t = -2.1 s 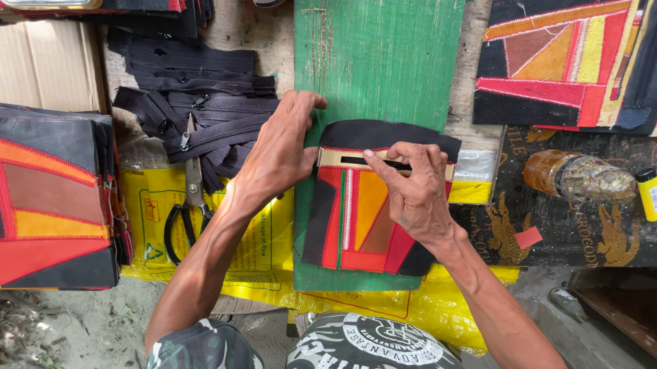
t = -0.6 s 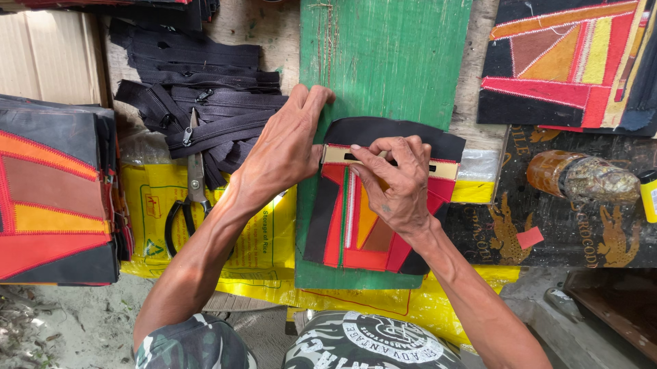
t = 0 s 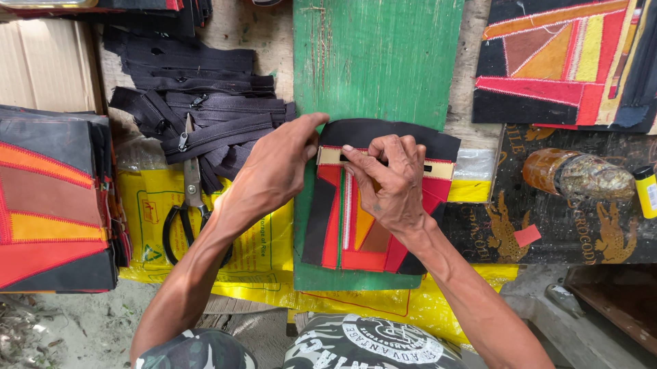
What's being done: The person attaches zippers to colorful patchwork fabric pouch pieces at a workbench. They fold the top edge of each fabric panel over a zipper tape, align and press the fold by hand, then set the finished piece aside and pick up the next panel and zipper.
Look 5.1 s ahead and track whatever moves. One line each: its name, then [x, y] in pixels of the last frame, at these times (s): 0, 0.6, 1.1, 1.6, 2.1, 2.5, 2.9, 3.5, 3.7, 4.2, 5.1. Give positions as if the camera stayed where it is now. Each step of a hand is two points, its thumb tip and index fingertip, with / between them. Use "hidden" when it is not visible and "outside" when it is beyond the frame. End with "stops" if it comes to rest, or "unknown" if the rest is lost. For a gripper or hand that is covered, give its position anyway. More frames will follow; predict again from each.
patchwork pouch panel with black top and zipper: [378, 199] [376, 200] [378, 200] [369, 197] [367, 196] [367, 196] [373, 200] [376, 211] [375, 214] [417, 169] [378, 106]
left hand: [317, 153]/[325, 116] [327, 151]/[316, 127] [335, 170]/[349, 153] [336, 161]/[339, 155] [372, 165]/[377, 152] [320, 152]/[318, 142] [319, 140]/[307, 127] [332, 181]/[326, 144] [335, 185]/[328, 148] [289, 223]/[301, 209] [384, 231]/[373, 177]
right hand: [346, 167]/[343, 148] [349, 165]/[345, 149] [374, 168]/[371, 150] [427, 165]/[445, 129] [409, 162]/[408, 147] [414, 161]/[436, 119] [431, 152]/[446, 136] [418, 188]/[424, 125] [418, 189]/[421, 127] [477, 220]/[504, 214] [415, 207]/[405, 190]

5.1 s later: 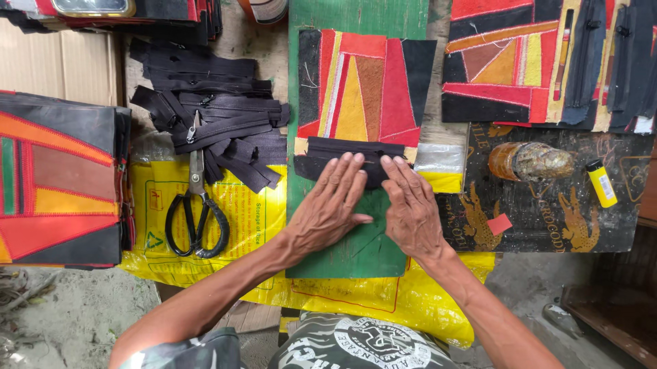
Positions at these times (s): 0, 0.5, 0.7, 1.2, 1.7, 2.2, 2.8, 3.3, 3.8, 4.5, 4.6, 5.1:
left hand: [370, 221]/[358, 171] [338, 214]/[320, 164] [334, 197]/[317, 162] [380, 199]/[376, 163] [376, 208]/[371, 166] [374, 211]/[357, 161] [393, 203]/[374, 151] [349, 196]/[326, 154] [344, 194]/[326, 155] [366, 215]/[346, 172] [349, 213]/[325, 172] [341, 207]/[322, 169]
right hand: [397, 198]/[387, 180] [406, 199]/[399, 181] [412, 189]/[410, 175] [395, 170]/[390, 144] [389, 173]/[381, 149] [391, 179]/[380, 147] [403, 185]/[391, 148] [411, 180]/[405, 146] [416, 184]/[413, 150] [405, 192]/[396, 160] [410, 193]/[401, 160] [414, 194]/[406, 150]

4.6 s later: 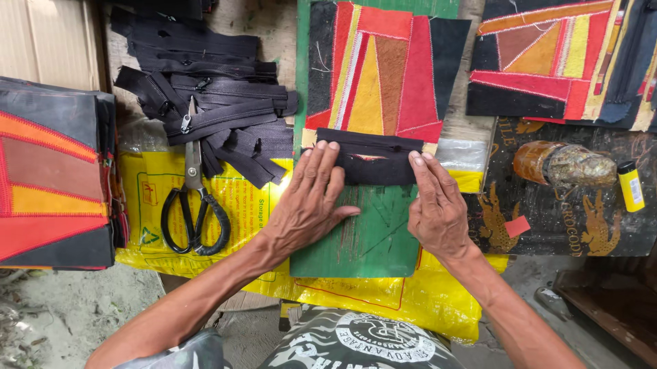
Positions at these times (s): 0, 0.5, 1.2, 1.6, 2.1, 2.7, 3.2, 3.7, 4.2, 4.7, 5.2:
patchwork pouch panel with black top and zipper: [380, 95] [378, 96] [381, 102] [387, 123] [367, 207] [367, 205] [347, 217] [21, 195] stops
left hand: [358, 211]/[334, 166] [349, 205]/[331, 163] [356, 195]/[327, 154] [335, 188]/[324, 139] [309, 148]/[310, 138] [322, 165]/[316, 132] [279, 174]/[269, 161] outside [472, 130]/[495, 108] [507, 106]/[533, 77] [513, 102]/[534, 75]
right hand: [425, 192]/[419, 158] [429, 192]/[425, 147] [439, 134]/[457, 93] [436, 140]/[411, 125] [416, 168]/[410, 146] [413, 167]/[406, 152] [415, 169]/[410, 149] [464, 195]/[459, 198] outside outside outside

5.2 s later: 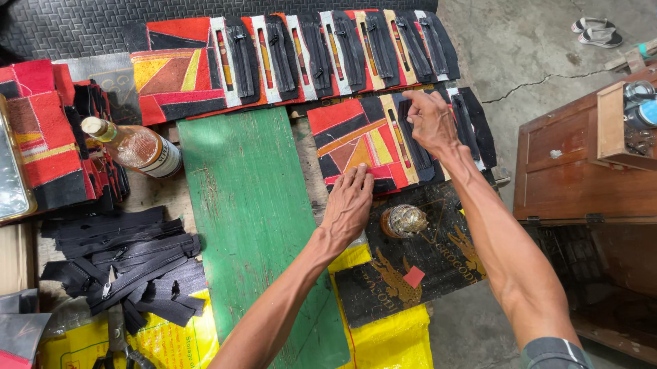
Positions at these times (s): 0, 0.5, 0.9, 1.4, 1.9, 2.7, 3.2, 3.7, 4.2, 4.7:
black zipper strip: [415, 137] [404, 170] [317, 246] [311, 254] [291, 253] [284, 259] [286, 256] [279, 259] [257, 269] [258, 269]
left hand: [363, 189]/[368, 168] [314, 170]/[318, 156] [294, 277]/[281, 249] [299, 274]/[303, 254] [269, 265]/[261, 253] [271, 265]/[268, 267] [276, 258]/[273, 261] [275, 257]/[272, 260] [234, 261]/[228, 260] [368, 204]/[365, 181]
right hand: [410, 111]/[398, 84] [414, 188]/[409, 154] [320, 258]/[316, 224] [320, 263]/[311, 234] [310, 251]/[302, 242] [294, 259]/[288, 238] [300, 253]/[292, 240] [288, 260]/[278, 240] [284, 264]/[277, 245] [459, 159]/[466, 128]

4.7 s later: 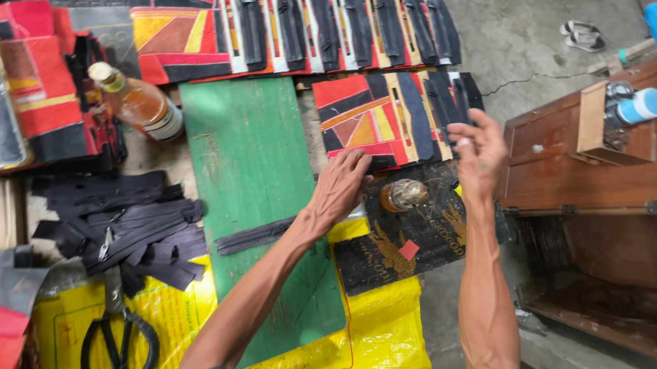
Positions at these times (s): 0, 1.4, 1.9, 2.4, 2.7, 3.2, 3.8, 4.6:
patchwork pouch panel with navy top and green stripe: [372, 123] [294, 268] [279, 304] [274, 267] stops
left hand: [369, 178]/[368, 156] [250, 308]/[246, 282] [246, 309]/[244, 296] [241, 268]/[237, 256] [241, 265]/[238, 253] stops
right hand: [461, 137]/[470, 107] [350, 255]/[345, 228] [322, 266]/[323, 243] [315, 223]/[318, 209] stops

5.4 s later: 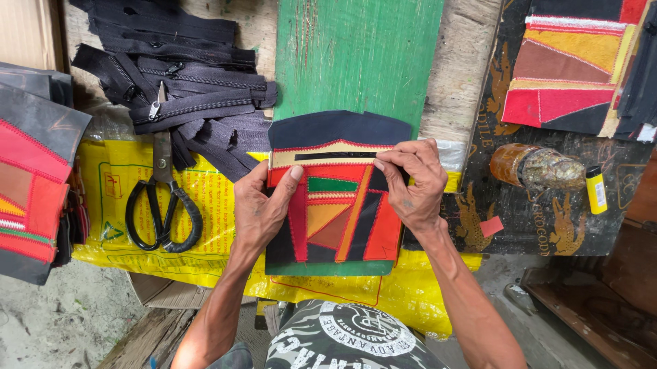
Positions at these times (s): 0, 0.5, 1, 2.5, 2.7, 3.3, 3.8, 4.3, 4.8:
black zipper strip: [337, 155] [337, 155] [337, 155] [355, 152] [354, 151] [352, 151] [346, 149] stops
patchwork pouch panel with navy top and green stripe: [337, 188] [337, 187] [337, 187] [353, 186] stops
left hand: [298, 169]/[299, 162] [298, 168]/[298, 161] [299, 167]/[299, 160] [313, 149]/[313, 132] [308, 152]/[311, 133] [299, 152]/[307, 128] [293, 151]/[292, 142] [280, 143]/[288, 116] [284, 143]/[288, 110]
right hand: [378, 159]/[383, 154] [374, 161]/[377, 151] [372, 160]/[375, 149] [395, 160]/[381, 145] [394, 161]/[381, 146] [376, 161]/[380, 146] [380, 162]/[369, 143] [382, 163]/[365, 144] [362, 162]/[362, 141]

